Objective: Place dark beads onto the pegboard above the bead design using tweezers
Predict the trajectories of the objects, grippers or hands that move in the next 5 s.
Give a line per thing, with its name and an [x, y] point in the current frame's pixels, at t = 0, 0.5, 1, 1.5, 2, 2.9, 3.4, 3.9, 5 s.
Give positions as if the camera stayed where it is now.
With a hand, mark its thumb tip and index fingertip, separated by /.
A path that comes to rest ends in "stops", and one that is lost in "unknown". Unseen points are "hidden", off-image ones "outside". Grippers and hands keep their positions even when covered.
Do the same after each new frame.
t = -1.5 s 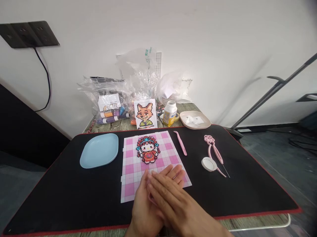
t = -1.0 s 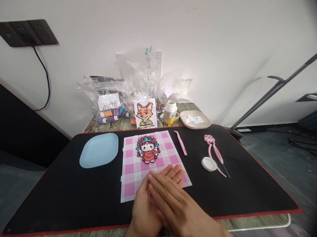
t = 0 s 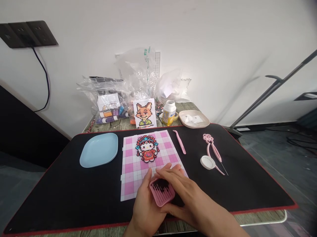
pink grooved tray of dark beads: [162, 192] [159, 189] [153, 190] [99, 154] [111, 148] [119, 154] [120, 155] [112, 153] [122, 156]
white bottle cap: [208, 163] [208, 163] [208, 163] [208, 163] [208, 163] [208, 163] [204, 162] [191, 100] [171, 101]
left hand: [155, 168]/[171, 163] [149, 167]/[166, 160] [143, 170]/[156, 171] [104, 144]/[111, 145] [116, 139]/[120, 139] [120, 142]/[124, 144] [122, 143]/[126, 144] [119, 143]/[123, 145] [126, 143]/[131, 147]
right hand: [163, 205]/[155, 171] [159, 204]/[156, 174] [149, 210]/[157, 171] [186, 145]/[182, 141] [169, 118]/[178, 104] [165, 114]/[174, 108] [202, 163]/[193, 154] [186, 102]/[185, 97] [168, 107]/[169, 100]

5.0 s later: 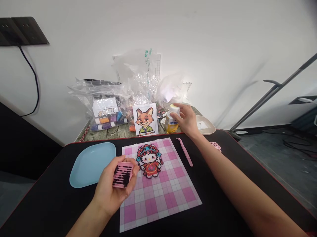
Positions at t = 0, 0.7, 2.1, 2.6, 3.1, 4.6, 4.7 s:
pink grooved tray of dark beads: [122, 175] [125, 177] [137, 184] [138, 188] [141, 199] [130, 177] [132, 178]
left hand: [126, 157]/[133, 164] [129, 158]/[135, 167] [137, 161]/[150, 176] [134, 160]/[148, 177] [142, 165]/[150, 178] [133, 160]/[140, 162] [134, 161]/[140, 163]
right hand: [172, 113]/[173, 105] [171, 115]/[179, 99] [171, 115]/[175, 104] [148, 206]/[130, 167] [147, 217]/[134, 183] [161, 176]/[155, 166] [162, 174]/[155, 167]

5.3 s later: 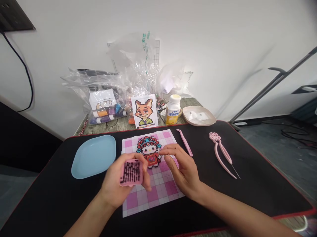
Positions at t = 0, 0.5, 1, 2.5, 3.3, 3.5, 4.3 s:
pink grooved tray of dark beads: [131, 172] [130, 174] [139, 178] [149, 178] [145, 175] [149, 172] [160, 185]
left hand: [137, 155]/[146, 165] [134, 154]/[141, 164] [139, 157]/[148, 166] [143, 159]/[149, 154] [137, 156]/[148, 158] [139, 154]/[154, 155] [176, 212]/[166, 153]
right hand: [167, 157]/[159, 155] [166, 157]/[158, 156] [165, 158]/[158, 159] [146, 200]/[143, 163] [151, 195]/[144, 167] [153, 189]/[149, 162] [172, 199]/[151, 173]

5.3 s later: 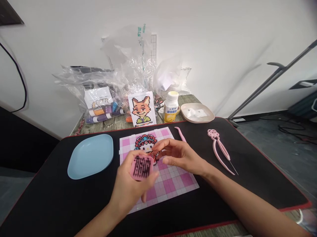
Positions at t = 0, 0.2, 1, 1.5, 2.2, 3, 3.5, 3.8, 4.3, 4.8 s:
pink grooved tray of dark beads: [142, 167] [138, 167] [136, 168] [140, 167] [143, 168] [140, 168] [140, 168] [147, 175] [139, 168] [140, 169]
left hand: [161, 171]/[149, 160] [160, 172]/[148, 161] [155, 168]/[142, 157] [160, 169]/[149, 162] [158, 167]/[146, 159] [159, 171]/[146, 162] stops
right hand: [164, 164]/[157, 152] [164, 152]/[160, 148] [162, 153]/[159, 151] [163, 151]/[160, 153] [163, 152]/[161, 154] stops

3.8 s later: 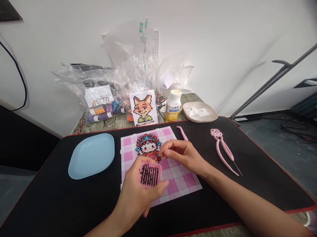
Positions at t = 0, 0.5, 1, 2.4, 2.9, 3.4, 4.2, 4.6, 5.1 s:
pink grooved tray of dark beads: [150, 175] [141, 168] [142, 169] [139, 168] [136, 163] [135, 163] [150, 174] [142, 168] [149, 171]
left hand: [164, 172]/[151, 163] [163, 171]/[150, 163] [163, 171]/[150, 163] [158, 165]/[144, 158] [158, 165]/[144, 158] [154, 164]/[144, 158] [166, 174]/[154, 164] [159, 167]/[147, 160] [175, 184]/[155, 162]
right hand: [164, 152]/[163, 155] [164, 152]/[163, 155] [164, 153]/[162, 155] [164, 153]/[162, 156] [164, 153]/[162, 156] [163, 153]/[162, 156] [162, 158]/[159, 158] [162, 157]/[159, 159] [160, 161]/[158, 162]

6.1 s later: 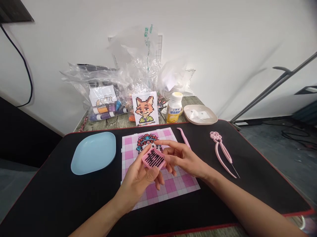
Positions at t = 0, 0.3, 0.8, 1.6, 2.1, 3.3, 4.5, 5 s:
pink grooved tray of dark beads: [154, 159] [155, 156] [150, 167] [143, 172] [143, 174] [137, 168] [145, 170] [143, 171]
pink curved tweezers: [185, 139] [185, 139] [185, 139] [185, 139] [185, 139] [185, 139] [181, 136] [166, 164]
left hand: [159, 164]/[152, 143] [148, 156]/[152, 142] [142, 153]/[155, 154] [139, 152]/[151, 159] [139, 154]/[154, 162] [138, 152]/[151, 158] [140, 152]/[151, 158] [138, 154]/[150, 158]
right hand: [164, 158]/[153, 143] [162, 166]/[155, 149] [148, 189]/[159, 167] [168, 143]/[176, 153] [167, 144]/[174, 154] [174, 136]/[177, 147] [182, 138]/[177, 132] [168, 168]/[163, 166]

